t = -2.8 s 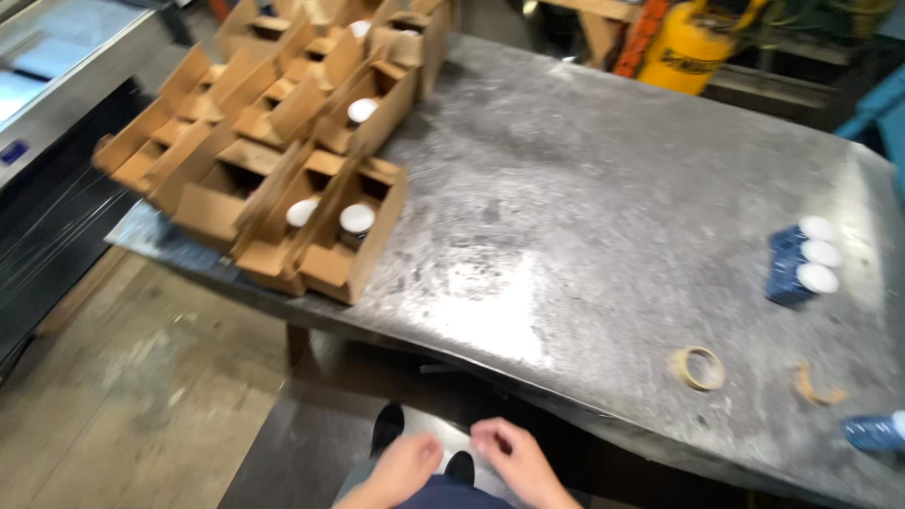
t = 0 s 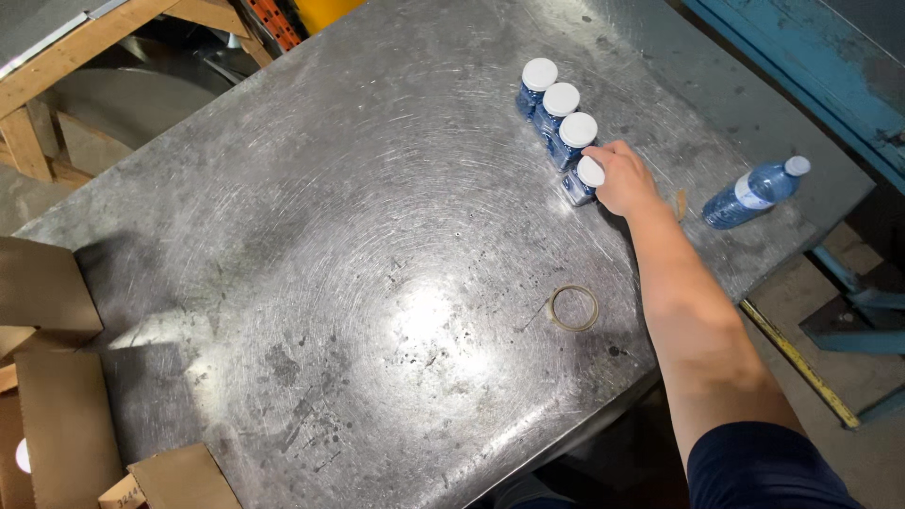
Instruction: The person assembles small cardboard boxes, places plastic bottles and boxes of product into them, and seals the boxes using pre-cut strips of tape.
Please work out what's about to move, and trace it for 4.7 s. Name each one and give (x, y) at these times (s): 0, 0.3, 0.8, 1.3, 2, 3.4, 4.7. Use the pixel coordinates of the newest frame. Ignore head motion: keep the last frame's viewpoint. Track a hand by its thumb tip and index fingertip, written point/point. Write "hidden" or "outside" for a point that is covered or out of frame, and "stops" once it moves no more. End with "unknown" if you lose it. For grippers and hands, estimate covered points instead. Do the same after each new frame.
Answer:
narrow cardboard box stamped 324404: (177, 484) outside (278, 501) outside outside (355, 498) (342, 501)
left hand: (21, 190)/outside outside outside outside outside outside outside
right hand: (604, 187)/(584, 154) (598, 208)/(590, 162) (427, 452)/(413, 422) outside/(408, 496) outside/(380, 495) outside/(415, 470) outside

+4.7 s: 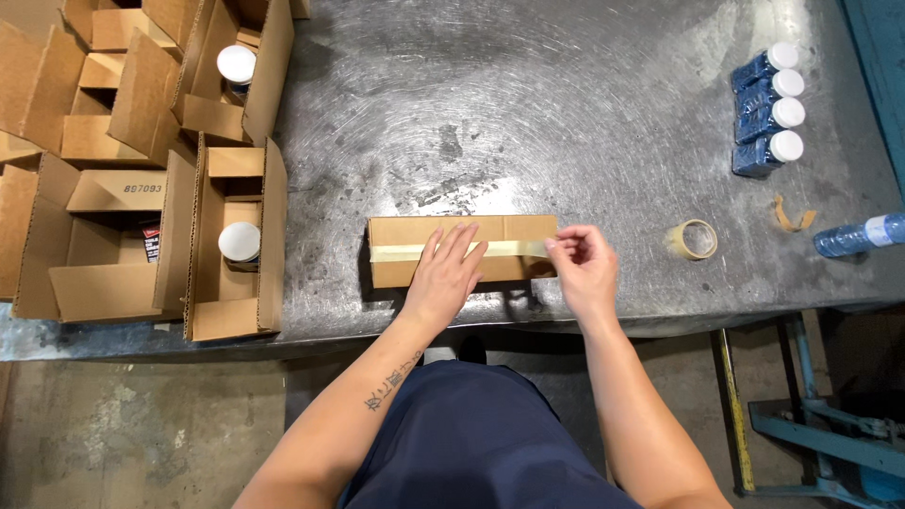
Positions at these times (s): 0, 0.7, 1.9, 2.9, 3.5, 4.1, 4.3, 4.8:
narrow cardboard box stamped 324404: (462, 250) (459, 241) (432, 215) (432, 215) (432, 215) (432, 215) (450, 212) (464, 218)
strip of masking tape: (488, 249) (353, 228) (534, 338) (772, 359) (754, 296) stops
left hand: (480, 277)/(484, 246) (333, 224)/(351, 217) (516, 335)/(518, 331) (750, 296)/(740, 292) (754, 306)/(744, 309) (359, 283)/(371, 294) (340, 192)/(351, 201) (364, 256)/(352, 197)
right hand: (547, 244)/(558, 236) (482, 244)/(485, 226) (569, 358)/(576, 369) (781, 420)/(774, 424) (688, 429)/(687, 431) (613, 235)/(603, 231) (546, 170)/(544, 191) (493, 238)/(523, 207)

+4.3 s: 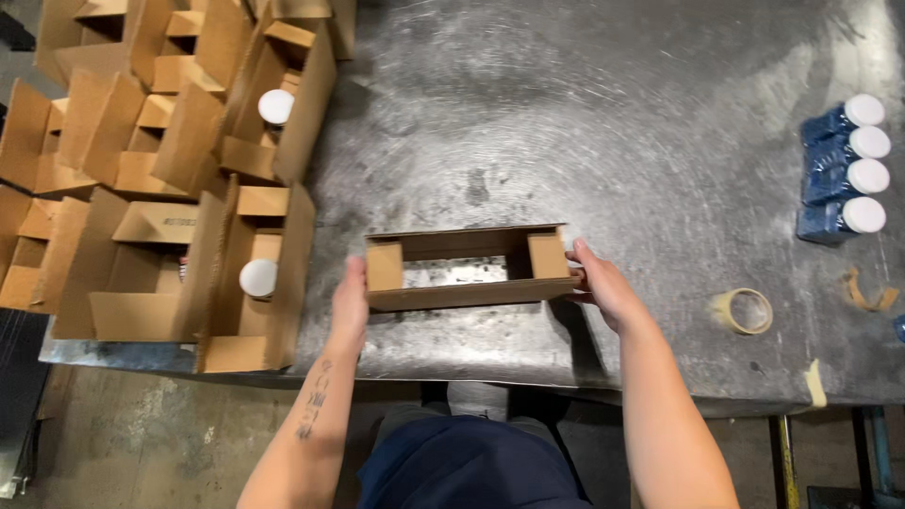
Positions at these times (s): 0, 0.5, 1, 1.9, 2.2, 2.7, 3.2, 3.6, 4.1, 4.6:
narrow cardboard box stamped 324404: (470, 269) (489, 281) (453, 259) (461, 263) (475, 284) (520, 143) (498, 59) stops
narrow cardboard box with printed seal: (254, 280) (254, 280) (254, 280) (254, 280) (254, 280) (254, 280) (254, 280) (270, 273) (418, 307) (402, 311)
blue jar with white lid: (259, 280) (259, 280) (259, 280) (259, 280) (259, 280) (259, 280) (259, 280) (259, 280) (415, 304) (450, 309)
left hand: (353, 252)/(367, 256) (373, 315)/(367, 253) (391, 299)/(354, 262) (402, 268)/(390, 274) (378, 278)/(377, 272) (309, 286)/(296, 265) (292, 318)/(247, 295) (301, 307)/(290, 299) (389, 352)/(405, 348) (403, 359)/(413, 347)
right hand: (570, 243)/(570, 258) (510, 304)/(547, 272) (529, 325)/(537, 282) (544, 263)/(545, 262) (551, 282)/(572, 278) (553, 195)/(550, 193) (436, 162)/(439, 167) (434, 297)/(427, 294) (406, 321)/(426, 295) (443, 336)/(469, 290)

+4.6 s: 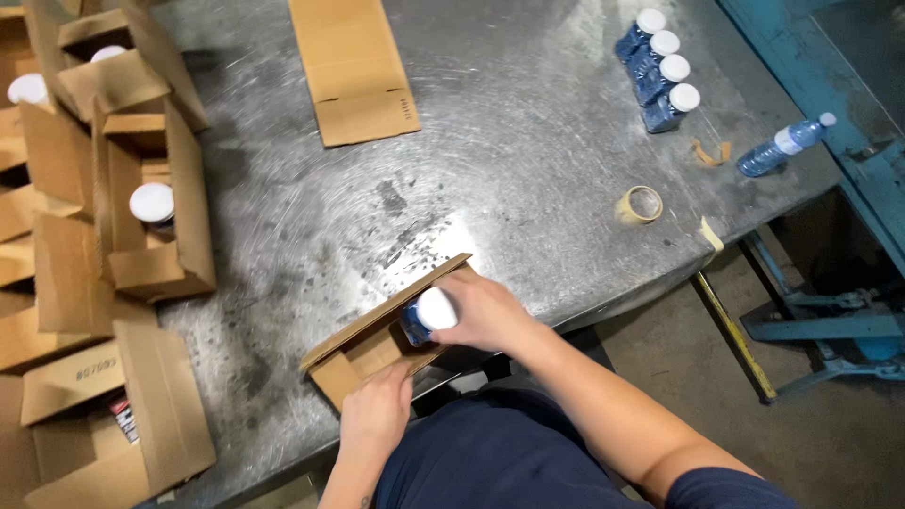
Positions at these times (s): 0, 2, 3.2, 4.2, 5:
narrow cardboard box with printed seal: (385, 339) (379, 343) (343, 303) (389, 362) (386, 344)
blue jar with white lid: (428, 314) (605, 43) stops
left hand: (408, 380)/(411, 365) (404, 372)/(394, 357) (135, 444)/(207, 361) (294, 386)/(279, 360) (284, 361)/(283, 341)
right hand: (438, 338)/(439, 288) (586, 74)/(585, 52) (485, 319)/(463, 263) (434, 295)/(458, 279) (442, 319)/(448, 311)

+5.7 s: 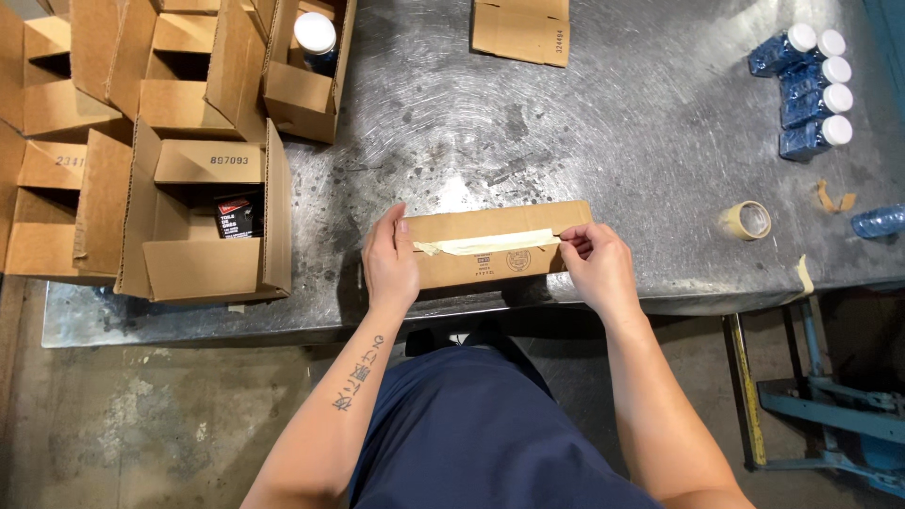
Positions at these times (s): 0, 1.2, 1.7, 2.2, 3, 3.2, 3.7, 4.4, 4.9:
narrow cardboard box with printed seal: (495, 246) (486, 247) (479, 248) (480, 250) (470, 247) (493, 244) (525, 243) (662, 238) (650, 232)
strip of masking tape: (485, 243) (485, 243) hidden hidden (500, 229) (580, 220) (839, 265) (863, 343) (822, 277)
left hand: (401, 224)/(404, 205) (414, 261)/(396, 240) (414, 260)/(395, 242) (416, 260)/(396, 242) (420, 257)/(406, 245) (422, 257)/(420, 251) (450, 244)/(448, 236) (674, 278)/(677, 272) (658, 301)/(657, 296)
right hand: (563, 246)/(565, 241) (420, 235)/(419, 241) (418, 234)/(419, 240) (420, 241)/(417, 244) (532, 212)/(532, 213) (640, 203)/(643, 210) outside (834, 322)/(842, 316) (781, 276)/(782, 272)

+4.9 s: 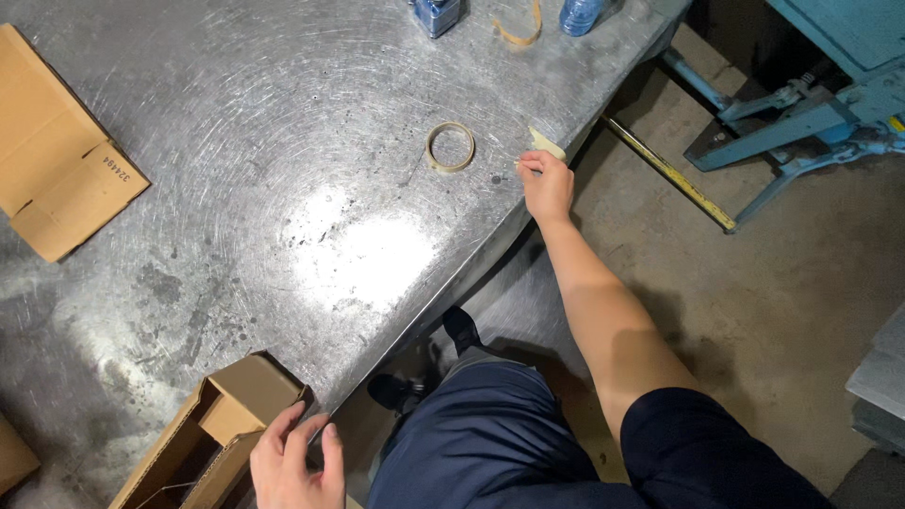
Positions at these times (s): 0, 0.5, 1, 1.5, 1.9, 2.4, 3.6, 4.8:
narrow cardboard box with printed seal: (205, 438) (209, 434) (205, 437) (205, 437) (205, 437) (205, 437) outside (207, 435)
strip of masking tape: (525, 170) (525, 171) (528, 176) (523, 173) (519, 173) (525, 175) (477, 230) (477, 230)
left hand: (329, 424)/(326, 417) (339, 406)/(338, 401) (356, 396)/(353, 390) (348, 407)/(346, 399) (353, 405)/(350, 396) (348, 408)/(346, 401) outside outside/(141, 508)
right hand: (521, 165)/(521, 159) (524, 174)/(559, 171) (532, 174)/(537, 175) (529, 162)/(533, 167) (521, 171)/(537, 175) (535, 187)/(555, 200) (190, 476)/(249, 420) (296, 329)/(308, 322)

